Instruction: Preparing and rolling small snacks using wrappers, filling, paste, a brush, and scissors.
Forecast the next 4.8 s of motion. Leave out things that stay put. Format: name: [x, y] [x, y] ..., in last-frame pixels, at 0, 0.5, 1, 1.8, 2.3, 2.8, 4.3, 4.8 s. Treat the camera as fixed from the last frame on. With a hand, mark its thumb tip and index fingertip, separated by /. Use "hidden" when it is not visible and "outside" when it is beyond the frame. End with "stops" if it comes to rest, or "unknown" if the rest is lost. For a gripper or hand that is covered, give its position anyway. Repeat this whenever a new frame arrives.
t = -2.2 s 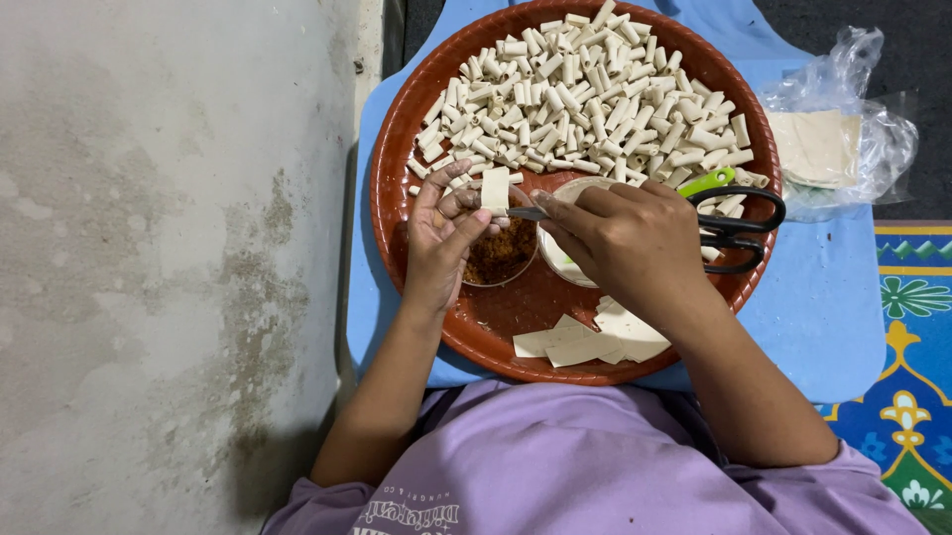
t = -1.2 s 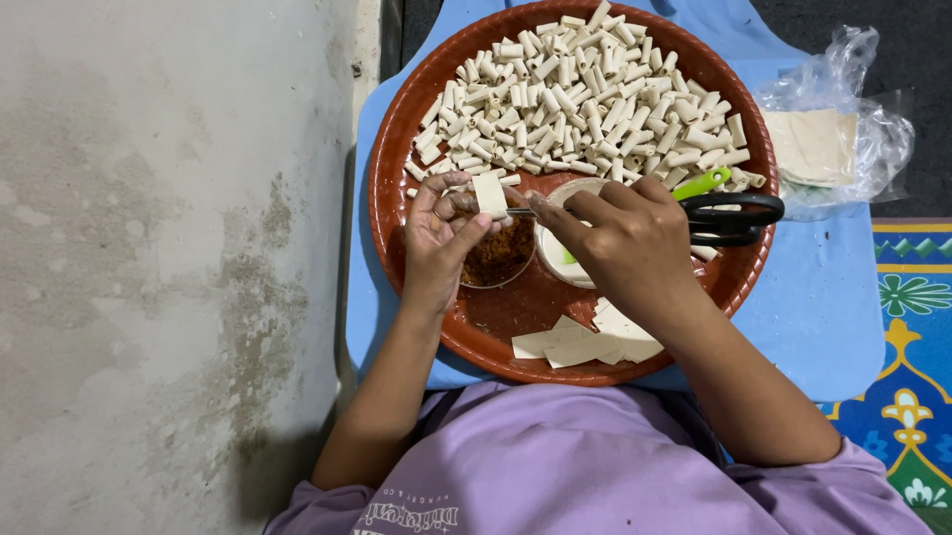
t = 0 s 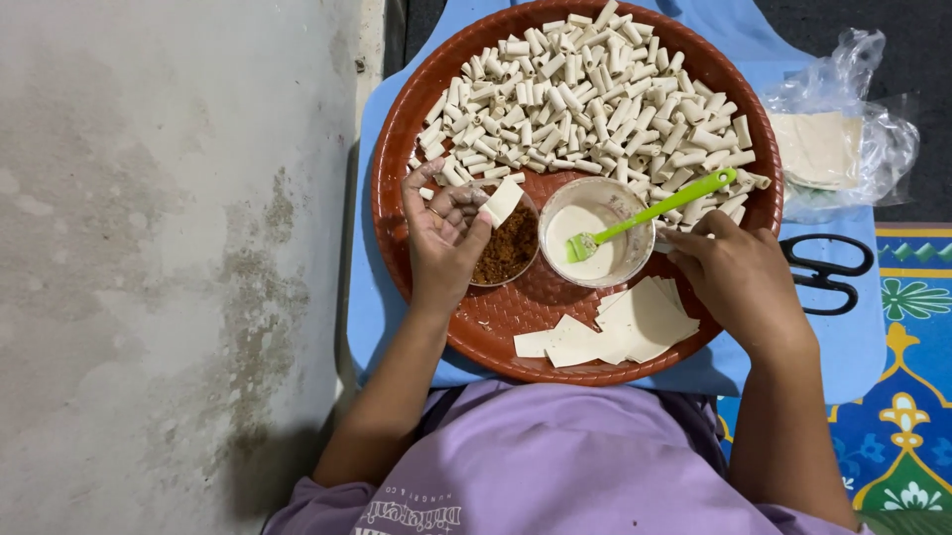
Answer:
green silicone brush: [652, 211] [652, 211] [652, 211] [652, 211] [652, 211] [652, 211] [697, 202] [669, 207]
small pastry wrapper roll: [501, 204] [503, 195] [507, 214] [498, 206] [488, 206] [517, 209] [523, 215] [543, 206]
left hand: [485, 221]/[438, 162] [490, 213]/[446, 162] [496, 219]/[441, 167] [494, 208]/[433, 161] [499, 210]/[429, 166] [500, 221]/[457, 174] [515, 215]/[489, 187] [537, 204]/[511, 180]
right hand: [679, 256]/[668, 236] [746, 193]/[758, 166] [525, 230]/[517, 207] [511, 226]/[506, 193] [503, 208]/[502, 199] [683, 149]/[788, 77] [761, 191]/[747, 190] [717, 200]/[715, 198]

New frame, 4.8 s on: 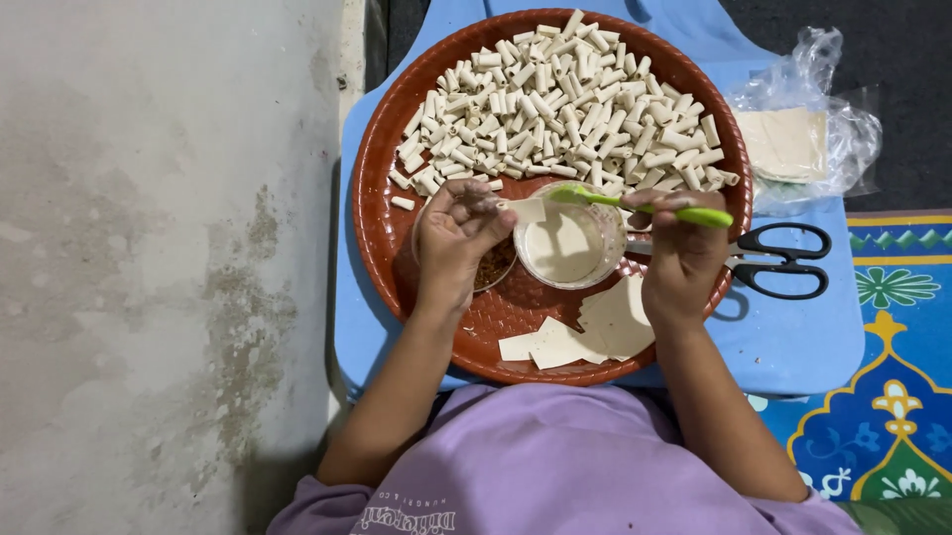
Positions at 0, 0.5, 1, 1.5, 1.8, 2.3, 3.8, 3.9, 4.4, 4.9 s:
green silicone brush: [640, 205] [686, 222] [661, 217] [665, 216] [663, 224] [640, 210] stops
left hand: [514, 208]/[489, 186] [523, 217]/[497, 195] [528, 222]/[502, 204] [522, 232]/[500, 207] [526, 236]/[502, 211] [515, 224]/[488, 209] [535, 241]/[504, 214] [532, 237]/[502, 209] [524, 230]/[494, 195] [526, 229]/[498, 194]
right hand: [686, 197]/[686, 195] [720, 223]/[712, 216] [733, 220]/[720, 209] [726, 219]/[721, 210] [732, 229]/[727, 219] [653, 164]/[779, 122] [535, 243]/[578, 190] [538, 239]/[582, 185] [534, 240]/[577, 180] [542, 232]/[589, 173]

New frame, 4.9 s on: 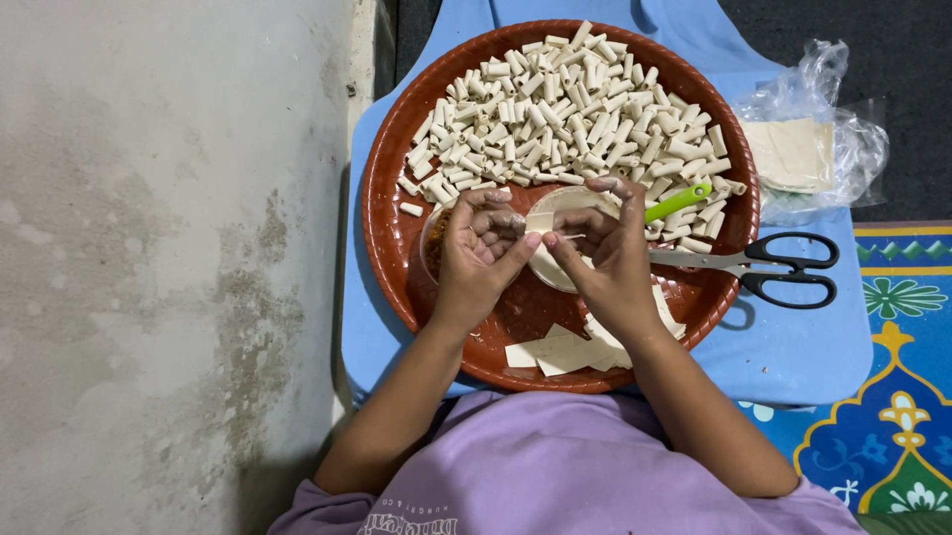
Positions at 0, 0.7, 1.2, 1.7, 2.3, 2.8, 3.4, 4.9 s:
left hand: [532, 235]/[505, 200] [530, 233]/[502, 194] [538, 235]/[500, 190] [529, 233]/[487, 188] [528, 235]/[472, 184] [527, 231]/[484, 186] [600, 293]/[547, 157] [577, 369]/[576, 316]
right hand: [548, 238]/[595, 180] [546, 240]/[601, 178] [552, 239]/[613, 179] [559, 249]/[540, 218] [562, 258]/[532, 222] [589, 246]/[567, 212] [670, 250]/[615, 243] [604, 349]/[590, 330]

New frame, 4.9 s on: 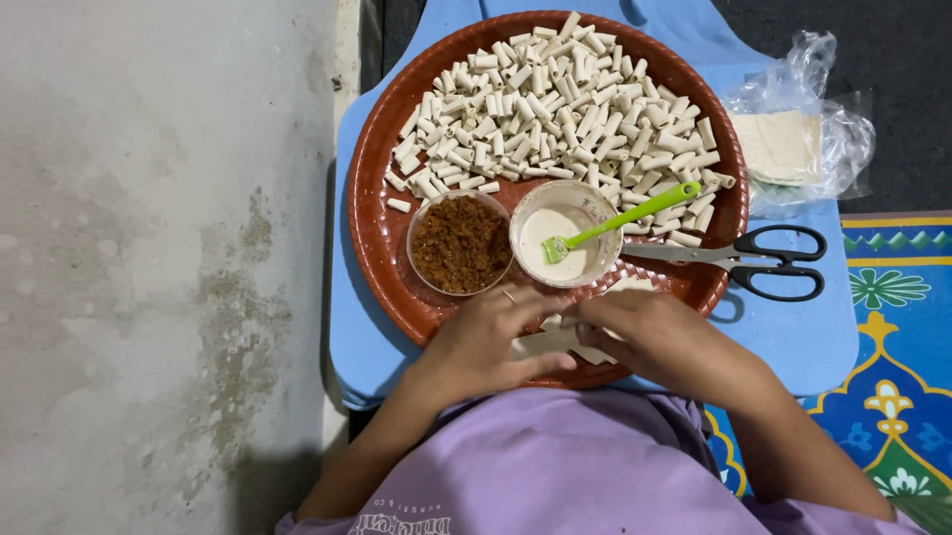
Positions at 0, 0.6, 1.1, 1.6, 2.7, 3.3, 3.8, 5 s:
rectangular pastry wrapper strip: [553, 340] [379, 204] [405, 204] [443, 209] [454, 207] stops
left hand: [565, 365]/[564, 311] [387, 204]/[397, 205] [402, 212]/[400, 201] [436, 233]/[442, 205] [468, 233]/[447, 194] [462, 228]/[439, 189] [457, 228]/[432, 189] [451, 231]/[433, 190]
right hand: [593, 344]/[578, 325] [479, 224]/[476, 205] [466, 235]/[473, 229] [473, 228]/[472, 222] [474, 236]/[474, 211] [477, 235]/[471, 210] [486, 217]/[488, 156] [478, 231]/[466, 176]

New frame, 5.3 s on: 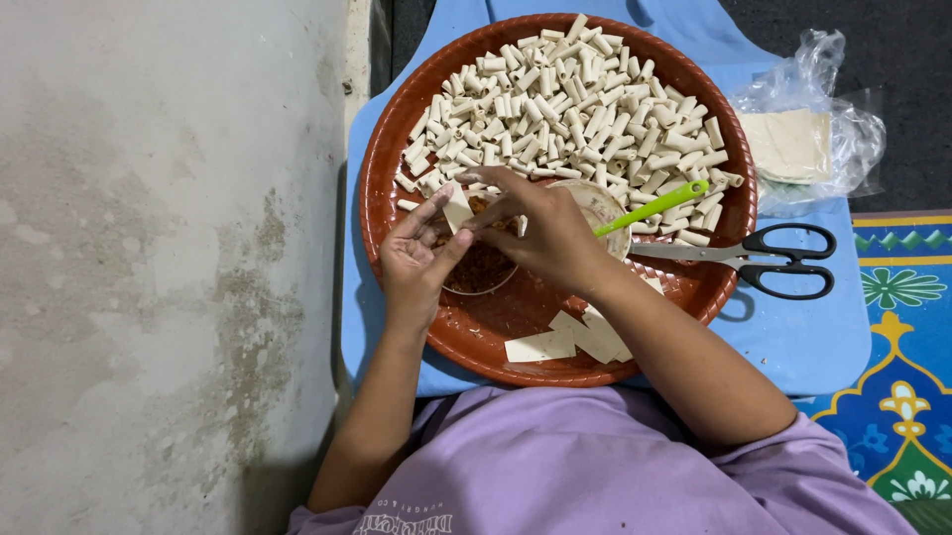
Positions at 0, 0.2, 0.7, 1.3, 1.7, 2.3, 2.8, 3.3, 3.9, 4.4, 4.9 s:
left hand: [470, 234]/[444, 192] [468, 230]/[440, 189] [460, 234]/[436, 189] [459, 233]/[435, 195] [444, 227]/[430, 188] [455, 229]/[433, 192] [447, 225]/[429, 191] [480, 239]/[460, 202] [464, 228]/[454, 195] [458, 225]/[448, 198] [471, 227]/[461, 209]
right hand: [484, 234]/[474, 176] [481, 232]/[462, 176] [592, 98]/[704, 27] [472, 233]/[456, 206] [481, 225]/[455, 196] [469, 221]/[456, 214] [473, 220]/[461, 213] [492, 230]/[489, 166] [487, 228]/[476, 187] [481, 228]/[465, 197] [481, 230]/[479, 167]

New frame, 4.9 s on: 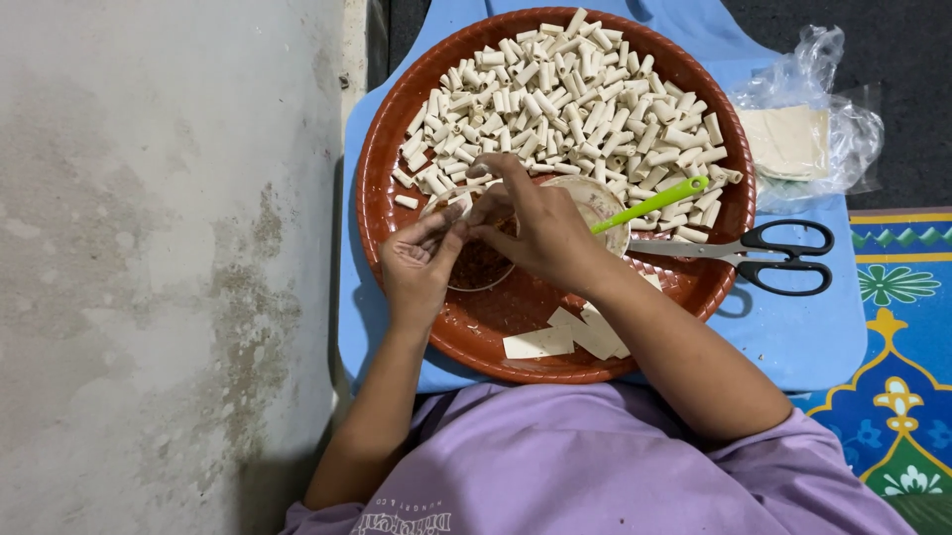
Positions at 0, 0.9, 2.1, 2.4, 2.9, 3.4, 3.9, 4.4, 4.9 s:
green silicone brush: [631, 213] [631, 213] [631, 213] [631, 213] [631, 213] [631, 213] [631, 213] [589, 231] [616, 206]
rectangular pastry wrapper strip: [460, 205] [449, 200] [464, 219] [462, 216] [468, 212] [468, 215] [493, 216] [503, 188] [514, 196]
left hand: [469, 225]/[460, 207] [460, 227]/[408, 186] [459, 226]/[383, 189] [459, 231]/[389, 189] [454, 222]/[378, 189] [465, 218]/[397, 188] [481, 222]/[428, 190] [491, 198]/[444, 180] [500, 204]/[453, 179]
right hand: [479, 228]/[477, 165] [475, 225]/[467, 182] [470, 229]/[452, 188] [481, 227]/[456, 193] [479, 214]/[497, 138] [479, 215]/[489, 141] [644, 206]/[688, 151] [582, 228]/[577, 225] [630, 196]/[632, 193]

